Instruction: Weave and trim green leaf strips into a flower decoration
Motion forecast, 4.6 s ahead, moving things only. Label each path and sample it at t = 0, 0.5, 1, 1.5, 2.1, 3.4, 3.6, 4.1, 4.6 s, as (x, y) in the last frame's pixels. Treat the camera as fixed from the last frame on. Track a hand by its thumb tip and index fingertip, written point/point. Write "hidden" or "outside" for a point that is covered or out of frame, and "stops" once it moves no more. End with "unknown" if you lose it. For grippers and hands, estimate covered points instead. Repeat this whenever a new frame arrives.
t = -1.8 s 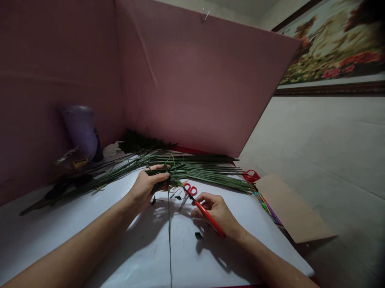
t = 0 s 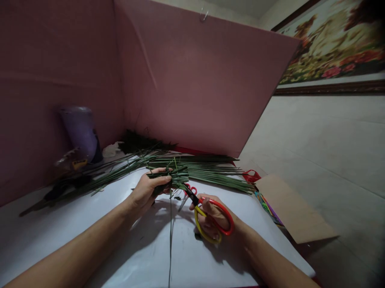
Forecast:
left hand: (173, 178)/(173, 170) (169, 175)/(168, 167) (168, 173)/(167, 165) (169, 175)/(169, 168) (173, 180)/(173, 173) stops
right hand: (207, 199)/(193, 208) (201, 201)/(195, 208) (200, 208)/(197, 205) (198, 209)/(198, 203) (196, 213)/(195, 205) stops

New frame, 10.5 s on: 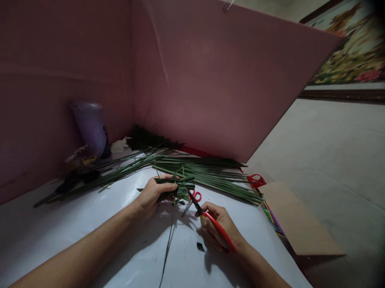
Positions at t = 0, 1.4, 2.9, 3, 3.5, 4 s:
large scissors with red and yellow handles: (208, 219) (207, 207) (207, 205) (207, 205) (207, 206) (204, 207)
left hand: (178, 185)/(180, 179) (183, 189)/(184, 183) (184, 189)/(186, 182) (185, 190)/(186, 183) (185, 188)/(183, 184) (182, 187)/(179, 181)
right hand: (201, 219)/(200, 219) (197, 198)/(196, 195) (199, 195)/(197, 194) (198, 196)/(197, 195) (200, 196)/(199, 196) (193, 202)/(196, 198)

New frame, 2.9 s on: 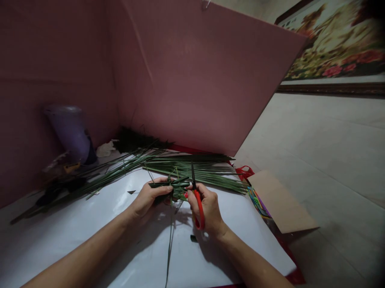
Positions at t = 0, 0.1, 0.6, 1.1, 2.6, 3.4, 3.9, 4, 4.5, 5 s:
woven green leaf decoration: (173, 190) (173, 189) (173, 190) (169, 188) (165, 184) stops
large scissors with red and yellow handles: (197, 200) (197, 200) (197, 201) (194, 203) (201, 210) (200, 209) (197, 209) stops
left hand: (174, 187)/(176, 181) (175, 188)/(176, 182) (175, 186)/(174, 183) (172, 185)/(169, 181) (169, 181)/(165, 177) (168, 181)/(164, 177) stops
right hand: (189, 191)/(187, 191) (188, 192)/(188, 192) (190, 193)/(190, 193) (183, 199)/(186, 195) (187, 204)/(191, 212) (188, 205)/(189, 211) (184, 213)/(188, 211) stops

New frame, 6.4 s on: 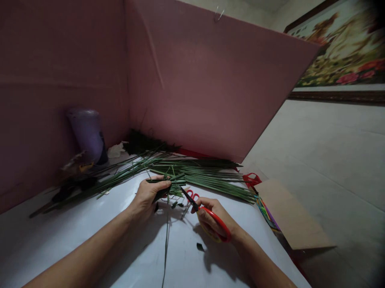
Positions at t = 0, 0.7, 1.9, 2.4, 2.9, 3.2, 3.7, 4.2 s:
woven green leaf decoration: (170, 186) (170, 184) (150, 195) stops
large scissors with red and yellow handles: (206, 215) (219, 211) (203, 208) (194, 213) (191, 215) (189, 223) stops
purple thermos bottle: (90, 142) (90, 142) (90, 142) (85, 141) (125, 151) (158, 159) (194, 245) outside
purple thermos lid: (84, 118) (84, 118) (84, 118) (78, 119) (132, 131) (175, 141) (248, 277) hidden
right hand: (198, 210)/(195, 214) (208, 210)/(203, 208) (199, 204)/(200, 195) (197, 207)/(192, 196) (195, 210)/(188, 199) (204, 184)/(202, 167) (247, 278)/(204, 224) unknown

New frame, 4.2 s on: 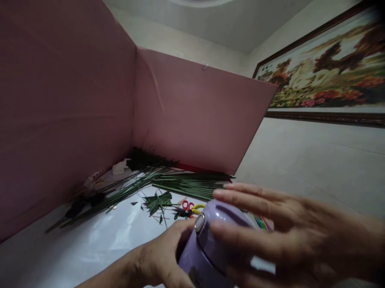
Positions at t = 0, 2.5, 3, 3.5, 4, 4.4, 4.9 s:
purple thermos bottle: (196, 264) hidden hidden (251, 254) (192, 219) (191, 255) (186, 213)
purple thermos lid: (224, 236) hidden hidden (229, 208) (227, 210) (222, 230) (205, 196)

